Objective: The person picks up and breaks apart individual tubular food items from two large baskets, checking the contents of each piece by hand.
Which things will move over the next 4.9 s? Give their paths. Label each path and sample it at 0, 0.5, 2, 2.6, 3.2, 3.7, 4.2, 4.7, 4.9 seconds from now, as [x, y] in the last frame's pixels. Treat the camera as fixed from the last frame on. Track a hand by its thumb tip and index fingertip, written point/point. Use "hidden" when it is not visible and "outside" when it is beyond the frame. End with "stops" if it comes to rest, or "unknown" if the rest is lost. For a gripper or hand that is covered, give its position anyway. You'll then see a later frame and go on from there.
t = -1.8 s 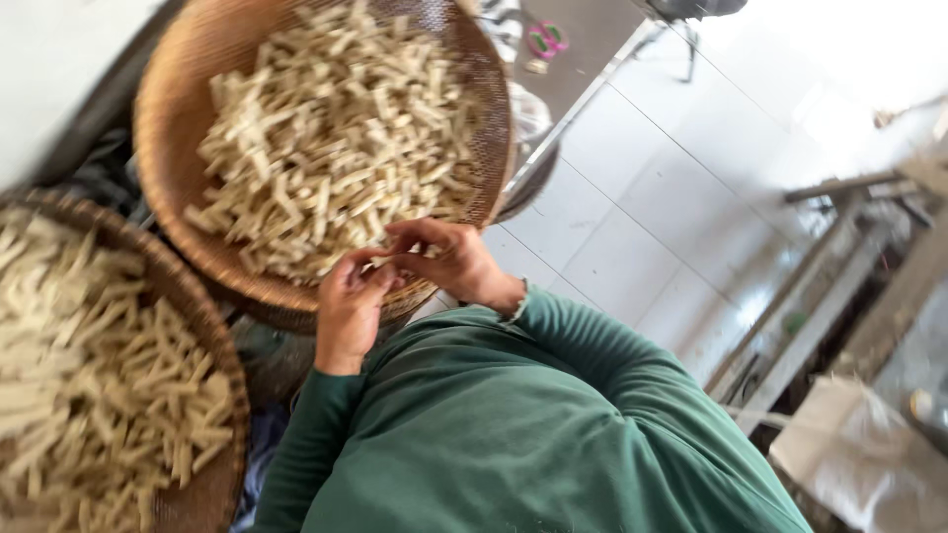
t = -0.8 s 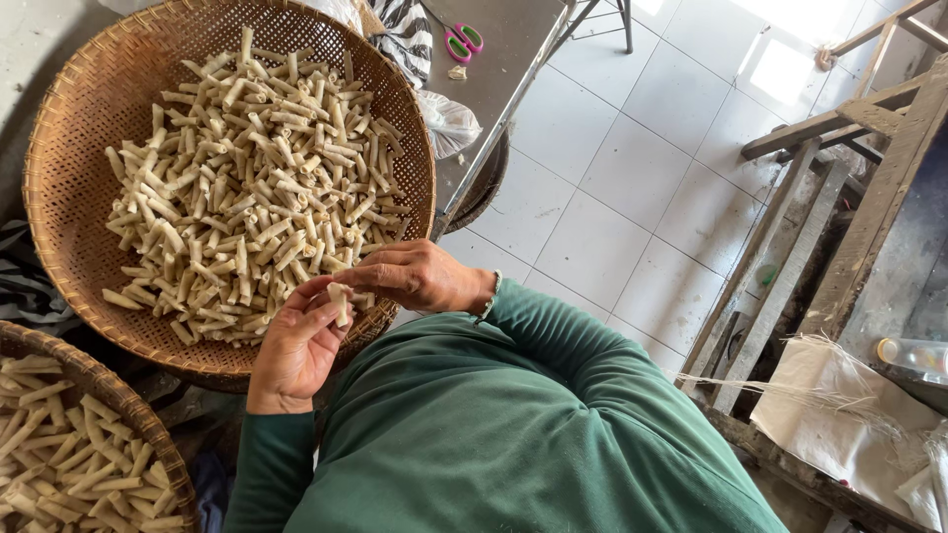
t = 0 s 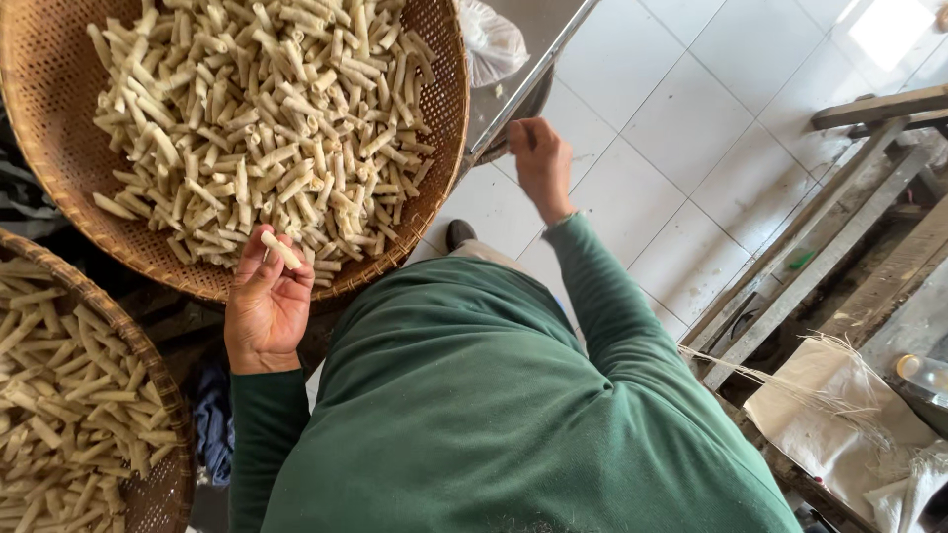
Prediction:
pale tubular cracker: [280, 250] [263, 268] [285, 233] [282, 237] [283, 242] [275, 244] [262, 242] [260, 260] [266, 253]
left hand: [274, 257]/[264, 230] [248, 274]/[244, 254] [276, 236]/[274, 225] [270, 237]/[278, 228] [274, 241]/[279, 233] [272, 245]/[276, 235] [262, 252]/[257, 239] [273, 261]/[249, 249] [279, 255]/[255, 244]
right hand: [513, 130]/[513, 127] [502, 127]/[484, 98] [321, 234]/[283, 231] [312, 238]/[266, 234] [303, 225]/[268, 231] [305, 242]/[262, 245] [277, 256]/[274, 227] [285, 263]/[273, 227] [294, 258]/[284, 220]

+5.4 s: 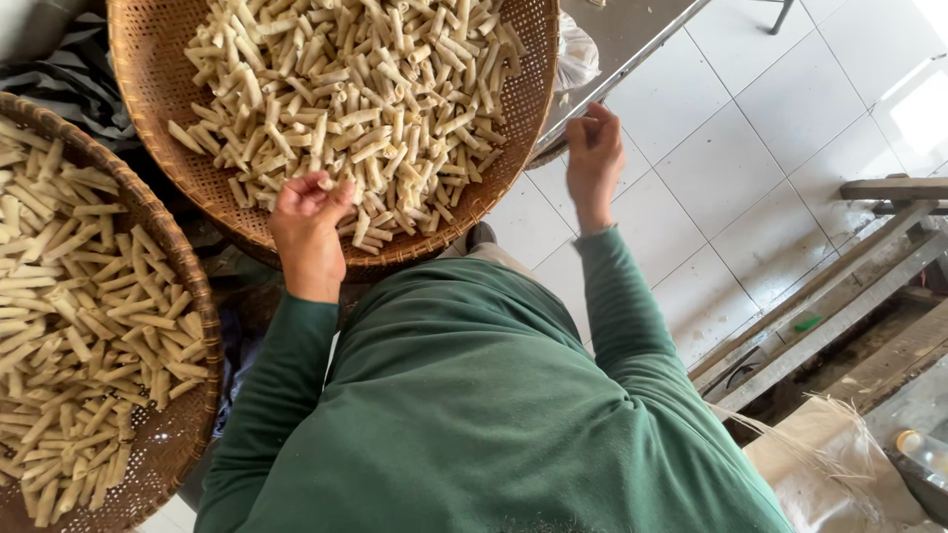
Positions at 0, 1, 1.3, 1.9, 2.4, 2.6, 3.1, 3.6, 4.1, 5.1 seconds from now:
pale tubular cracker: hidden hidden hidden hidden hidden hidden hidden hidden [450, 130] [412, 146]
left hand: [347, 186]/[325, 177] [372, 156]/[350, 140] [433, 106]/[429, 94] [583, 80]/[586, 72] [440, 223]/[687, 182] [343, 300]/[464, 194] [351, 250]/[358, 196] [464, 169]/[456, 138] [429, 150]/[434, 135] [399, 150]/[403, 135]
right hand: [572, 126]/[587, 110] [581, 118]/[573, 98] [595, 120]/[597, 110] [626, 191]/[639, 179] [525, 101]/[521, 35] [514, 95]/[500, 32] [515, 102]/[492, 54] [508, 119]/[519, 46] [474, 135]/[456, 90] [458, 154]/[420, 135]

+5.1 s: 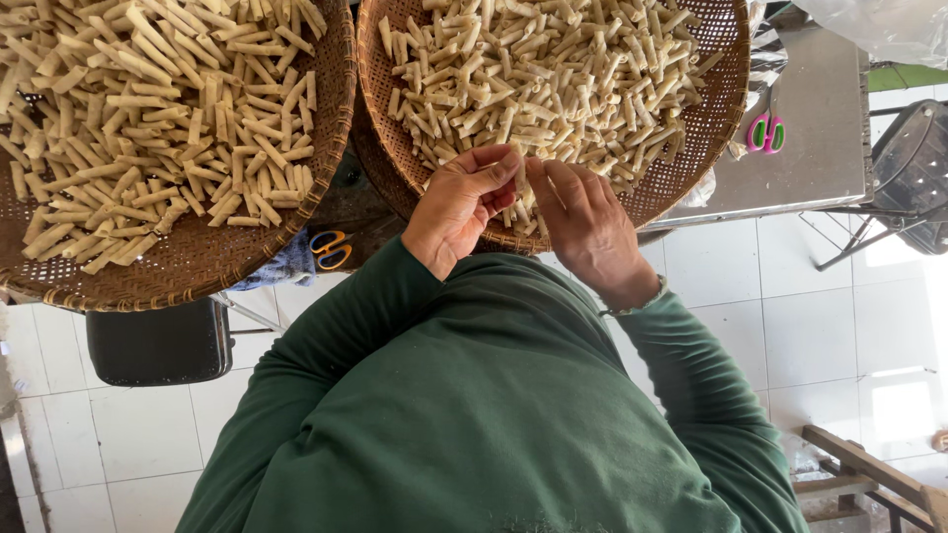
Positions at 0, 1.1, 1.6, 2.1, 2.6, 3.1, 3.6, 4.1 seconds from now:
pale tubular cracker: [518, 166] [526, 152] [521, 156] [505, 167] [462, 131] hidden hidden hidden
left hand: [504, 161]/[514, 151] [513, 154]/[512, 141] [516, 169]/[519, 133] [503, 174]/[499, 139] [465, 144]/[450, 123] [455, 146]/[438, 118] [507, 199]/[518, 179] [502, 189]/[508, 167]
right hand: [551, 197]/[536, 162] [527, 176]/[557, 152] [532, 182]/[568, 146] [515, 191]/[541, 157] [605, 208]/[628, 176] [587, 199]/[591, 168] [536, 192]/[558, 148] [554, 187]/[592, 143]

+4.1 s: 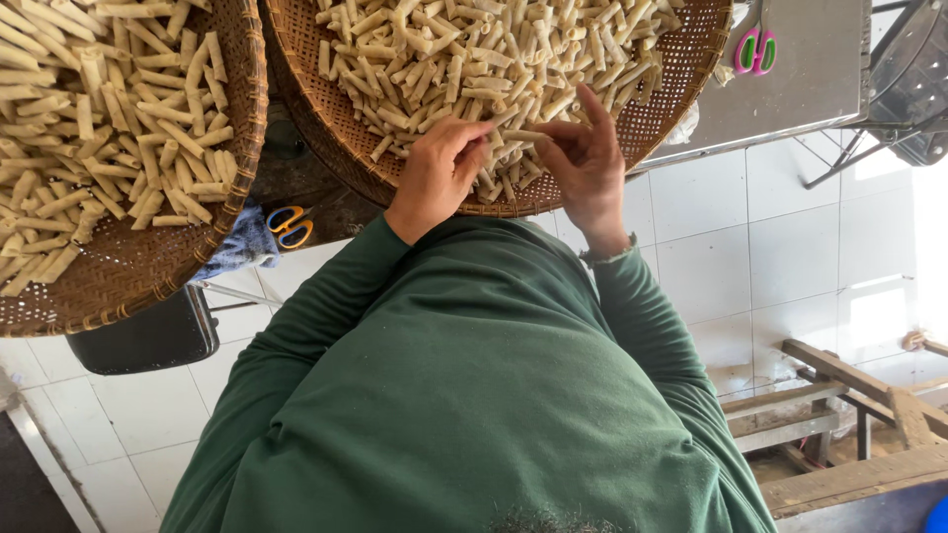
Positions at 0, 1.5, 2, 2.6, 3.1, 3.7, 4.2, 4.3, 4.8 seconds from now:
pale tubular cracker: [524, 136] [486, 174] [414, 148] hidden hidden hidden hidden hidden hidden
pale tubular cracker: hidden hidden hidden hidden hidden hidden [505, 132] [505, 139] [439, 147]
left hand: [486, 147]/[491, 122] [470, 163]/[484, 167] [418, 143]/[414, 143] [429, 138]/[414, 133] [424, 155]/[415, 150] [446, 140]/[448, 128] [499, 135]/[509, 131] [498, 141]/[508, 138] [434, 146]/[439, 136]
right hand: [543, 140]/[584, 86] [515, 189]/[493, 156] [546, 145]/[552, 135] [492, 148]/[489, 133] [573, 80]/[573, 56] [562, 72]/[573, 38] [510, 149]/[553, 92] [510, 160]/[551, 103] [704, 194]/[714, 176]

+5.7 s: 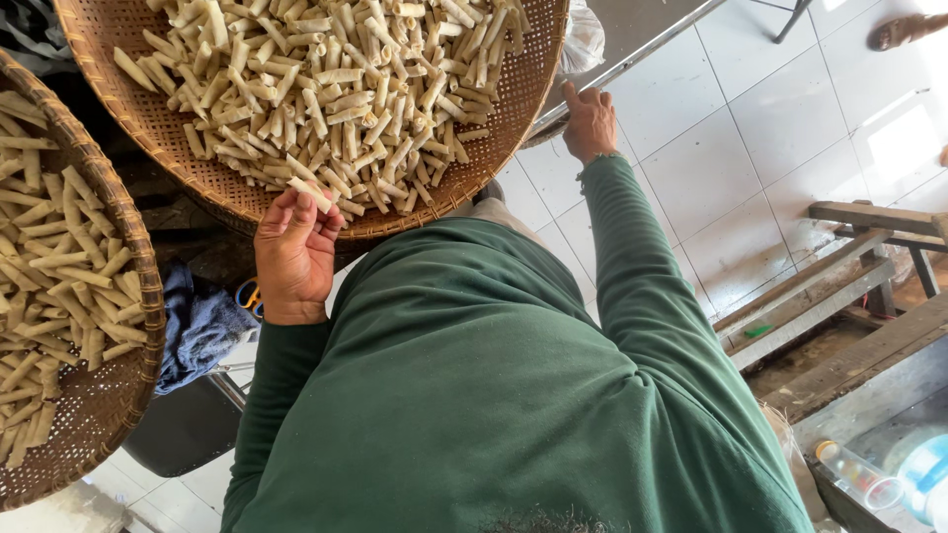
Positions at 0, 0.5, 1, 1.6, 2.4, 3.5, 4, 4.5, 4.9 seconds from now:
pale tubular cracker: [311, 194] [319, 184] [327, 188] [325, 181] [241, 137] [321, 85] [335, 83] [330, 80] [332, 99]
left hand: [304, 198]/[305, 188] [318, 193]/[319, 184] [319, 195]/[322, 182] [314, 188]/[328, 170] [235, 146]/[241, 133] [315, 91]/[318, 75] [325, 87]/[332, 73] [322, 86]/[331, 76] [318, 97]/[331, 90]
right hand: [580, 120]/[563, 85] [588, 120]/[566, 86] [586, 107]/[561, 91] [601, 99]/[586, 85] [399, 72]/[403, 18] [372, 129]/[387, 44] [377, 130]/[347, 73] [376, 117]/[333, 71] [356, 124]/[325, 80]

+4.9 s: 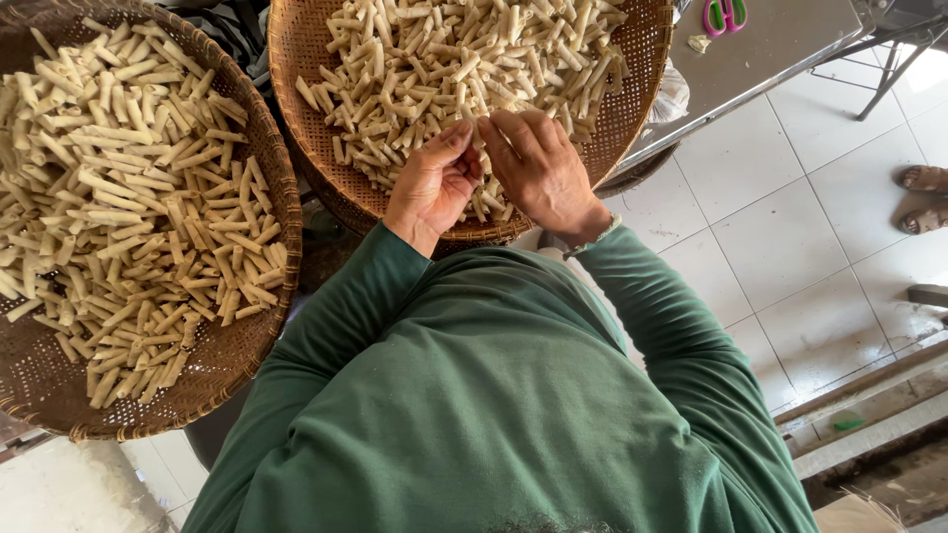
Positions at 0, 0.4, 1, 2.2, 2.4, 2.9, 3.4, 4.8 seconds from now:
pale tubular cracker: [476, 133] [475, 142] [471, 139] [415, 159] [413, 160] [425, 151] [451, 142] [443, 149]
left hand: [459, 131]/[470, 126] [461, 137]/[468, 135] [462, 140]/[473, 135] [410, 169]/[408, 158] [409, 168]/[405, 156] [419, 156]/[422, 143] [446, 149]/[447, 138] [439, 157]/[437, 147]
right hand: [494, 155]/[483, 117] [503, 160]/[484, 126] [510, 154]/[487, 124] [518, 176]/[521, 147] [518, 174]/[522, 144] [512, 177]/[512, 138] [485, 171]/[465, 147] [570, 138]/[564, 115]

